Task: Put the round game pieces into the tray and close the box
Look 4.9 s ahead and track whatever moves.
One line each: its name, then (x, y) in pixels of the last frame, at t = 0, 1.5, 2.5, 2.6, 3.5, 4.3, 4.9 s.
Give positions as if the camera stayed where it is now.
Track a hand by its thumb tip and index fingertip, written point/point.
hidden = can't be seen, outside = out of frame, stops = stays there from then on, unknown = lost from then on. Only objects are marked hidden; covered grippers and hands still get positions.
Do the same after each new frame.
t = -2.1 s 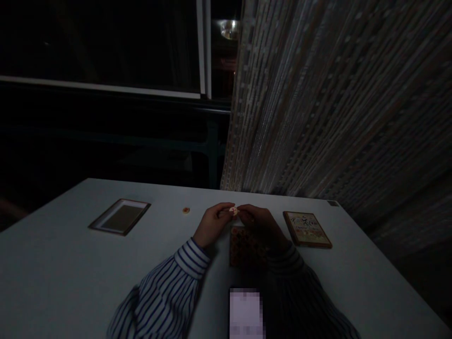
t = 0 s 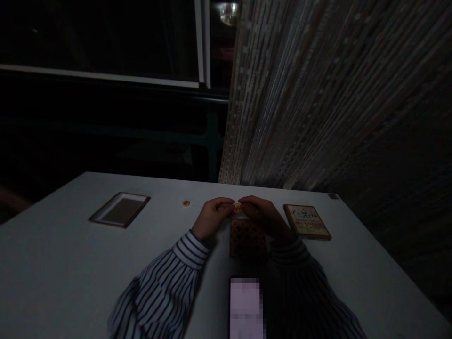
left hand: (237, 206)/(235, 203) (235, 207)/(235, 204) (233, 216)/(235, 214) stops
right hand: (243, 206)/(238, 204) (239, 211)/(236, 205) (254, 223)/(253, 222) stops

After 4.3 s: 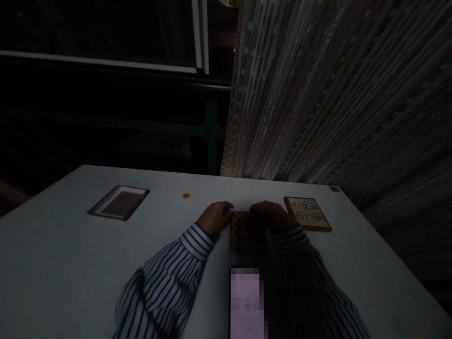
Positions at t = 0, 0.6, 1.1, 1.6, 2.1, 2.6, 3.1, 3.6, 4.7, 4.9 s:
right hand: (255, 216)/(253, 214) (253, 215)/(252, 214) (253, 216)/(253, 215) (254, 216)/(253, 216) (254, 216)/(253, 215) (263, 209)/(259, 207) (264, 212)/(263, 213) (264, 211)/(264, 213) (260, 203)/(260, 205) (260, 202)/(259, 203)

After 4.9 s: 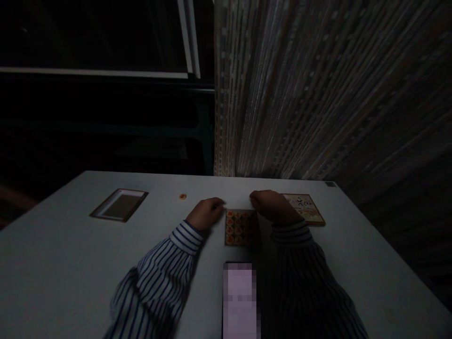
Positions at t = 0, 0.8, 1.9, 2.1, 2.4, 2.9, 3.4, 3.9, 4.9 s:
round wooden game piece: (183, 196) (183, 196) (180, 197) (181, 197) (182, 197) (181, 197) (179, 198) (188, 196) (229, 197)
left hand: (223, 206)/(227, 203) (193, 207)/(194, 207) (183, 200)/(182, 192) (182, 199)/(183, 193) (182, 198)/(183, 192) (181, 198)/(183, 193) (182, 197)/(182, 192) (191, 199)/(189, 190) (231, 200)/(230, 190)
right hand: (253, 199)/(252, 200) (246, 201)/(244, 201) (194, 201)/(193, 198) (192, 199)/(190, 197) (189, 198)/(185, 196) (189, 199)/(184, 196) (195, 194)/(192, 190) (209, 192)/(205, 185) (250, 199)/(245, 191)

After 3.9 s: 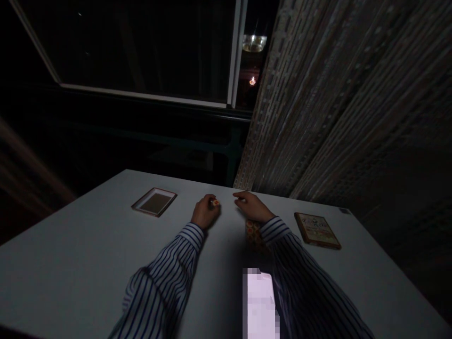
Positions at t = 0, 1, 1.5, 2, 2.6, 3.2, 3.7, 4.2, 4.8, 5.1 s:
round wooden game piece: (215, 202) (253, 207) (258, 210) (262, 213) (265, 214) (268, 214) stops
left hand: (218, 205)/(216, 198) (255, 211)/(254, 202) (259, 214)/(260, 204) (262, 216)/(263, 204) (266, 217)/(267, 204) (266, 219)/(266, 209) (267, 213)/(267, 213) stops
right hand: (236, 201)/(232, 195) (273, 212)/(267, 205) (276, 215)/(271, 210) (274, 214)/(271, 215) stops

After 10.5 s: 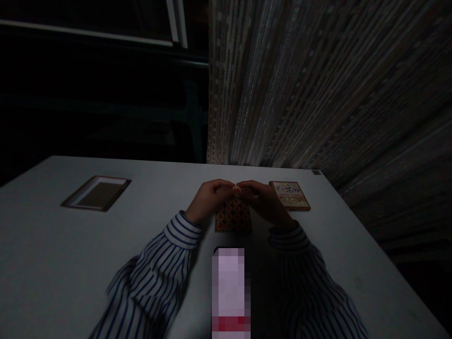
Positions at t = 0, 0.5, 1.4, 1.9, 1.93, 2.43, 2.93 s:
left hand: (238, 191)/(236, 188) (236, 189)/(235, 189) (238, 188)/(237, 187) (234, 186)/(233, 185) (235, 186)/(234, 185) (236, 190)/(237, 188) (221, 190)/(221, 187)

